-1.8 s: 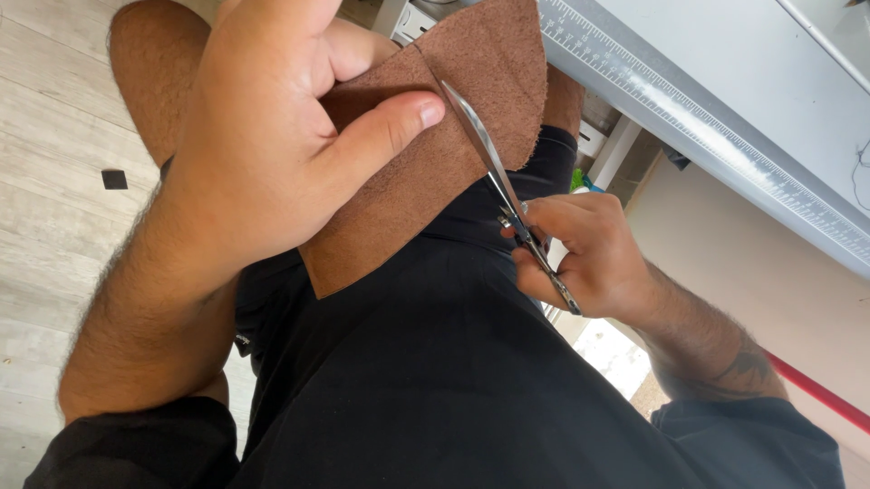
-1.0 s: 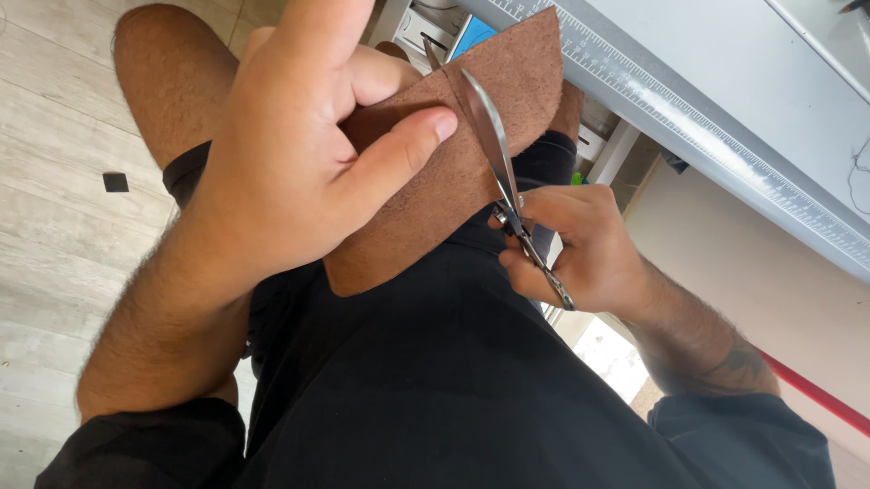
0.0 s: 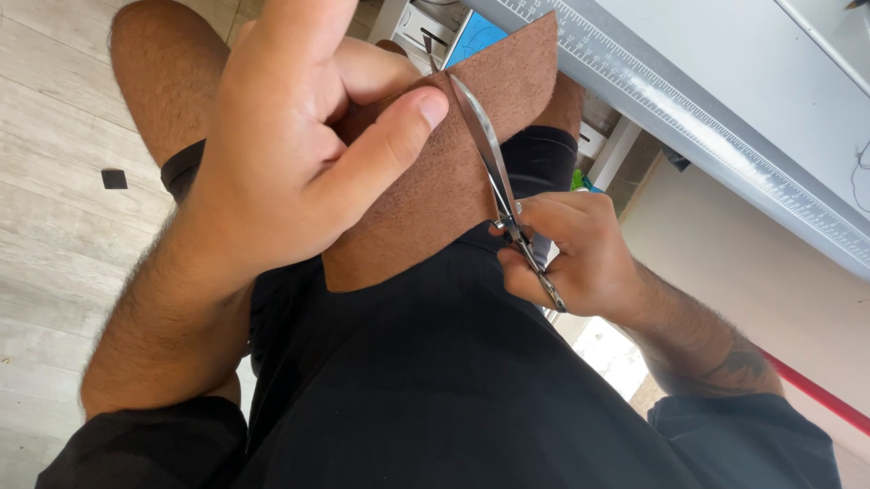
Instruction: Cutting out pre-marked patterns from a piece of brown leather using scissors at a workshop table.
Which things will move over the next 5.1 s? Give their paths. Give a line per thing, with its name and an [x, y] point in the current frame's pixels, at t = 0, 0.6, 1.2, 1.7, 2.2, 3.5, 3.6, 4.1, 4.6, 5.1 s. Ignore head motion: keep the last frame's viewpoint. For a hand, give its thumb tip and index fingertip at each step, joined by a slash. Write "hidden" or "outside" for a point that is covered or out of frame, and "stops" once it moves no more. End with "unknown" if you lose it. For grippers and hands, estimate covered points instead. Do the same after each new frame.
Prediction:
large metal scissors: [508, 217] [509, 210] [505, 208] [509, 200] [505, 203] [500, 206] [500, 206] [498, 210] [498, 212] [521, 198]
rectangular brown leather piece: [424, 190] [431, 196] [432, 207] [434, 221] [432, 225] [424, 238] [424, 238] [419, 241] [406, 232] [432, 203]
left hand: [436, 88]/outside [449, 101]/outside [451, 109]/outside [470, 116]/outside [471, 132]/outside [474, 140]/outside [474, 140]/outside [470, 148]/outside [476, 151]/[403, 157] [484, 115]/[449, 152]
right hand: [513, 248]/[499, 235] [507, 240]/[523, 242] [501, 240]/[518, 235] [504, 227]/[507, 217] [503, 233]/[509, 225] [483, 228]/[519, 233] [481, 228]/[517, 233] [472, 225]/[521, 238] [487, 228]/[534, 242] [504, 240]/[540, 241]

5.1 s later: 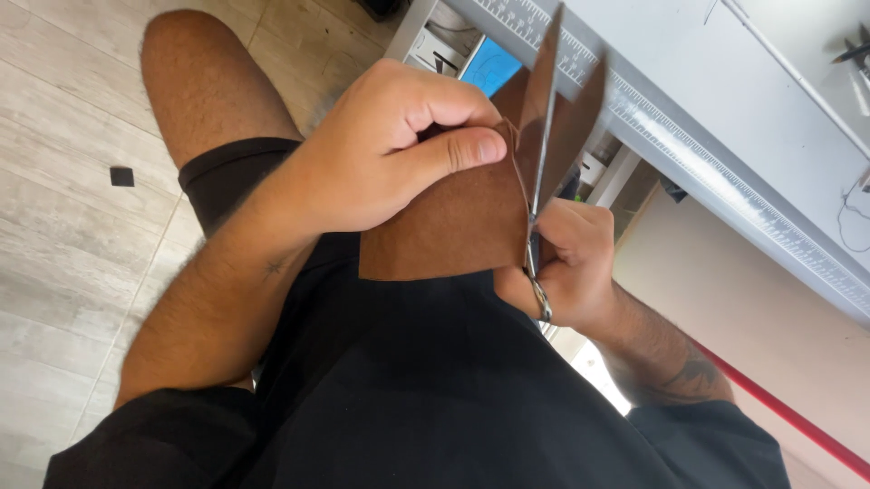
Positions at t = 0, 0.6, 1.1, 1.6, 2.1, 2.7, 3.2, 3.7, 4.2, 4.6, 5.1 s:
large metal scissors: [534, 217] [678, 170] [677, 100] hidden [439, 116] [471, 166] [455, 173] [441, 174] [437, 175] [434, 168] [434, 176]
rectangular brown leather piece: [451, 217] [487, 191] [467, 177] outside outside stops
large marked brown leather sheet: hidden hidden hidden [303, 126] [287, 102] [182, 103] [155, 172] [237, 114] [244, 112] [222, 131] [170, 148]
left hand: [512, 139]/[475, 171] [508, 113]/[498, 148] [399, 96]/[420, 124] [258, 68]/[286, 119] [207, 85]/[251, 150] outside outside [243, 164]/[204, 159] [186, 67]/[110, 21] [157, 70]/[121, 13] [97, 104]/[77, 45]
right hand: [516, 257]/[551, 259] [548, 207]/[594, 148] [543, 169]/[576, 110] unknown

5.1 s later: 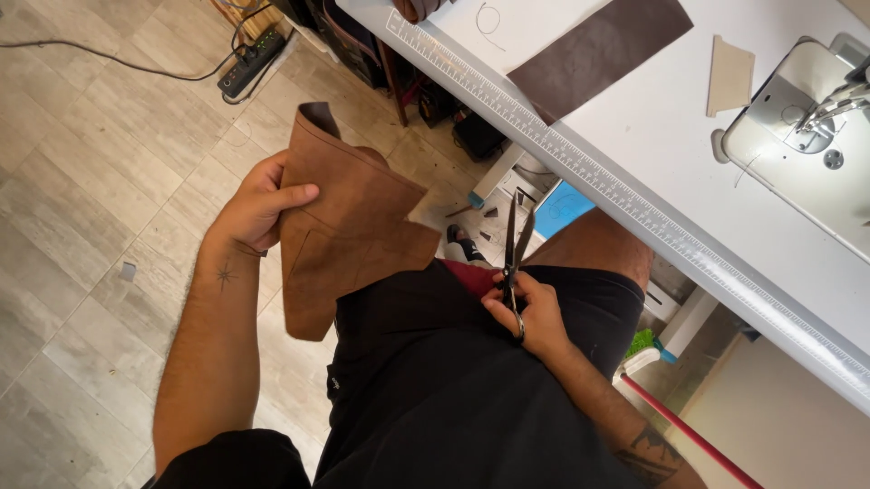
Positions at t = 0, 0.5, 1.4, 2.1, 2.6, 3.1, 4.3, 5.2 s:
large metal scissors: [510, 270] [469, 230] [518, 196] [485, 132] [539, 188] [508, 213] [483, 279] [489, 277]
large marked brown leather sheet: [347, 221] [375, 237] [434, 234] [373, 195] [368, 262] [370, 177] [377, 186] [402, 195]
left hand: [322, 192]/[322, 162] [374, 228]/[390, 130] [399, 208]/[418, 122] [507, 295]/[508, 274] [456, 288]/[451, 234] [382, 196]/[349, 158] [441, 211]/[417, 192] [469, 225]/[461, 234]
right hand: [486, 303]/[491, 282] [439, 269]/[445, 238] [464, 241]/[484, 205] [424, 175]/[436, 154] [466, 215]/[497, 183] [454, 248]/[471, 214] [466, 316]/[475, 311] [471, 306]/[483, 299]

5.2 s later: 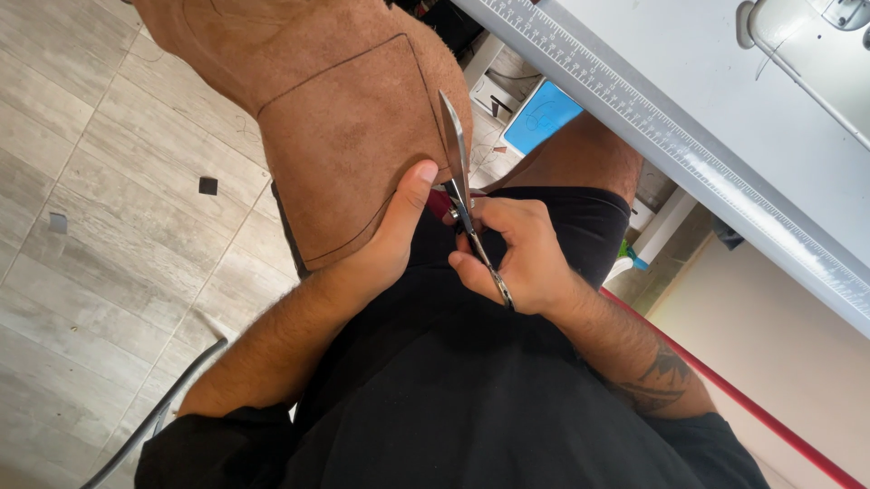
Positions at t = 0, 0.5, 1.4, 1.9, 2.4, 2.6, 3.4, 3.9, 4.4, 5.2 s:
large metal scissors: [464, 215] [466, 217] [469, 218] [465, 228] [463, 227] [470, 223] [468, 228] [476, 227] [735, 84] [553, 186]
large marked brown leather sheet: [340, 115] [352, 119] [358, 122] [357, 120] [366, 115] [375, 121] [378, 123] [390, 108] [442, 74] [494, 40]
left hand: [434, 153]/[425, 163] [455, 165]/[446, 175] [443, 157]/[432, 166] [438, 153]/[420, 150] [429, 156]/[407, 141] [441, 157]/[416, 136] [452, 150]/[423, 104] [480, 139]/[448, 66] unknown
right hand: [444, 252]/[457, 242] [444, 256]/[458, 248] [447, 255]/[461, 248] [449, 256]/[458, 251] [448, 260]/[456, 251] [447, 256]/[457, 248] [459, 258]/[459, 251] [462, 253]/[467, 243] [659, 138]/[657, 122] [528, 216]/[530, 208]

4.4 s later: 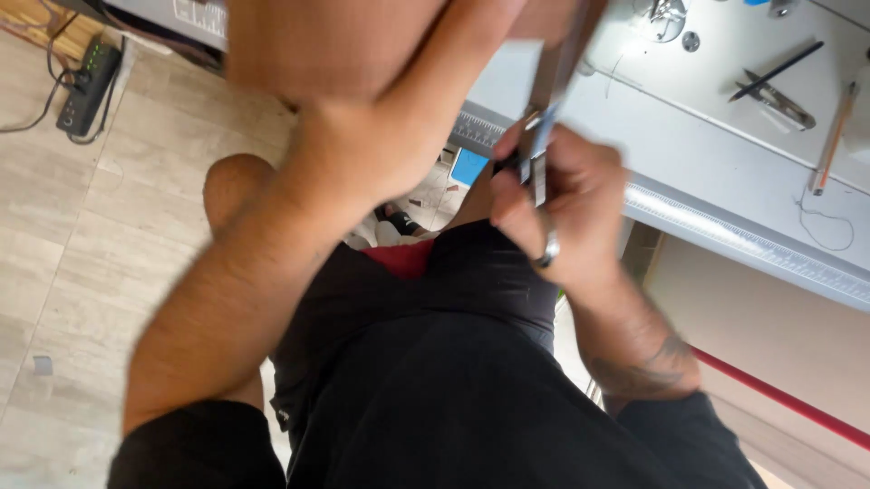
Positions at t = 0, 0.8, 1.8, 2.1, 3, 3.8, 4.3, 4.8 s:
large metal scissors: [538, 125] [470, 223] [468, 229] [469, 230] [472, 231] [476, 223] [475, 220] [481, 208]
large marked brown leather sheet: [321, 165] [376, 119] [382, 146] [384, 149] [388, 155] stops
right hand: [499, 178]/[495, 166] [454, 254]/[455, 247] [455, 257]/[455, 250] [457, 259]/[457, 253] [457, 254]/[455, 246] [453, 242]/[458, 242] [453, 245]/[457, 243] [461, 233]/[468, 239]

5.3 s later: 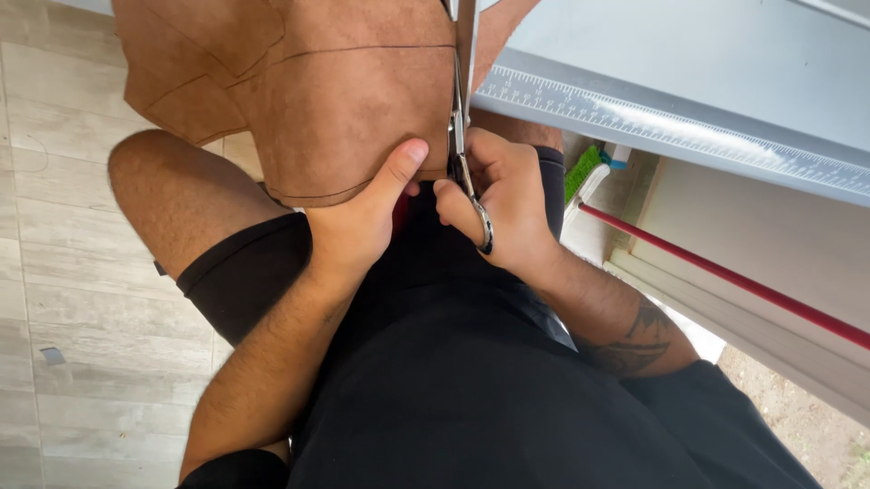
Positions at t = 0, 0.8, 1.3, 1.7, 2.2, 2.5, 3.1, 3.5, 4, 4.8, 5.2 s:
large metal scissors: [459, 129] [533, 72] [537, 93] [517, 174] [440, 227] [429, 212] [427, 203] [430, 207] [432, 211] [434, 221] [436, 219]
large marked brown leather sheet: [313, 79] outside outside outside [403, 25] [405, 69] [395, 90] [384, 102] [379, 109] [381, 108] [383, 115]
left hand: [420, 143]/[406, 153] outside/[322, 18] [281, 78]/[271, 60] [344, 138]/[316, 99] [391, 118]/[375, 115] [401, 148]/[373, 137] [402, 155]/[385, 154] [399, 153]/[382, 155] [394, 154]/[381, 160] [309, 162]/[197, 74] [371, 163]/[299, 66]
right hand: [427, 177]/[433, 180] [465, 133]/[479, 93] [469, 141]/[481, 93] [454, 219]/[473, 165] [427, 280]/[424, 253] [413, 256]/[413, 232] [412, 250]/[413, 227] [424, 248]/[423, 234] [428, 250]/[424, 242] [430, 258]/[426, 252] [428, 262]/[426, 250]

